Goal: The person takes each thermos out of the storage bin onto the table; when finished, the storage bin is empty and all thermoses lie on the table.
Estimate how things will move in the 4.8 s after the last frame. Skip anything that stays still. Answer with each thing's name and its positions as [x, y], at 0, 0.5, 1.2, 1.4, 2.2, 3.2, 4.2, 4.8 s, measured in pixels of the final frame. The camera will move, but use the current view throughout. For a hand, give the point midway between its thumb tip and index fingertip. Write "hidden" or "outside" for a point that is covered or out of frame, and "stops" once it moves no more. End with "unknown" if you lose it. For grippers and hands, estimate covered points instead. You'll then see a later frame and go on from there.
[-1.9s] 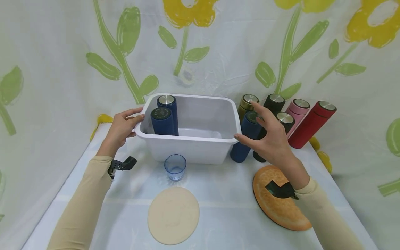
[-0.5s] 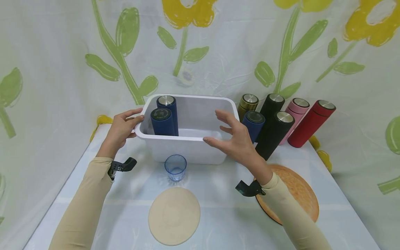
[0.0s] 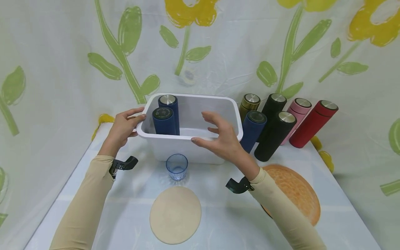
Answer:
blue thermos with black end: [164, 122] [164, 122] [164, 122] [164, 122] [163, 121] [163, 123] [179, 114] [186, 112]
right hand: [196, 128] [183, 129] [170, 122] [167, 120] [160, 117] [159, 121] [177, 103] [190, 103]

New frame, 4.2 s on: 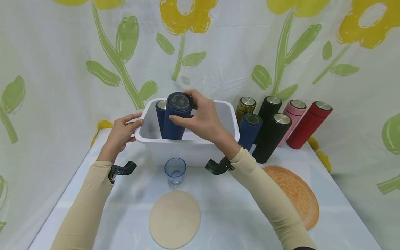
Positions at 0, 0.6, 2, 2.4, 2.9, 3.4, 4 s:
blue thermos with black end: [176, 117] [183, 116] [218, 131] [235, 138] [260, 151] [278, 159] [289, 165]
right hand: [173, 107] [185, 106] [233, 129] [254, 139] [283, 156] [300, 164] [305, 166]

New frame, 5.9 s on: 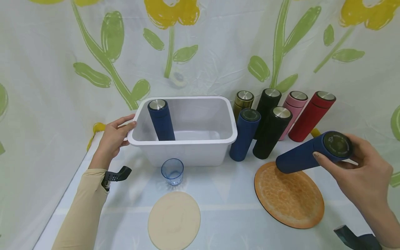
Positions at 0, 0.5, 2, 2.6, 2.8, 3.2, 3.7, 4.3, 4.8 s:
blue thermos with black end: [311, 153] [310, 148] [296, 133] [292, 132] [292, 131] [290, 137] stops
right hand: [329, 145] [328, 140] [308, 121] [307, 117] [310, 115] [316, 115] [317, 112] [304, 106] [284, 108]

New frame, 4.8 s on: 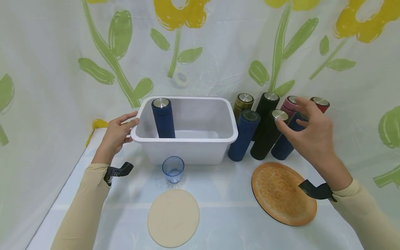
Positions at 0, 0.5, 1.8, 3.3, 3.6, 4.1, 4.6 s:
right hand: [284, 111] [259, 117] [206, 106] [170, 99] [163, 100] [154, 104] [154, 111]

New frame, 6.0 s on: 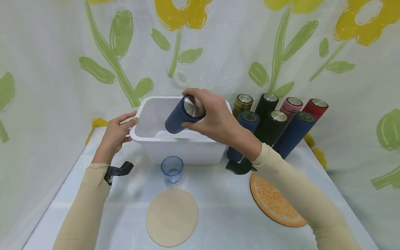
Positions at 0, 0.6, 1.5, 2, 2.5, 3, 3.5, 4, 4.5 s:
blue thermos with silver cap: [184, 115] [199, 114] [232, 137] [254, 156] [263, 166] [271, 172] [284, 175] [300, 176] [316, 171]
right hand: [182, 110] [204, 113] [251, 146] [275, 167] [285, 178] [291, 186] [300, 189] [317, 183] [333, 174]

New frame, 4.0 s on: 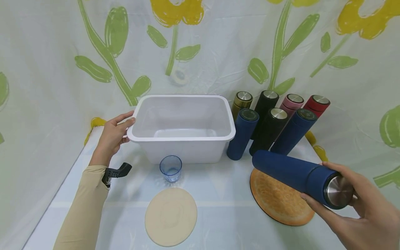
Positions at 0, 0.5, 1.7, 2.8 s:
blue thermos with silver cap: [300, 176] [317, 170] [332, 153] [321, 143]
right hand: [317, 183] [334, 174] [349, 147] [332, 132]

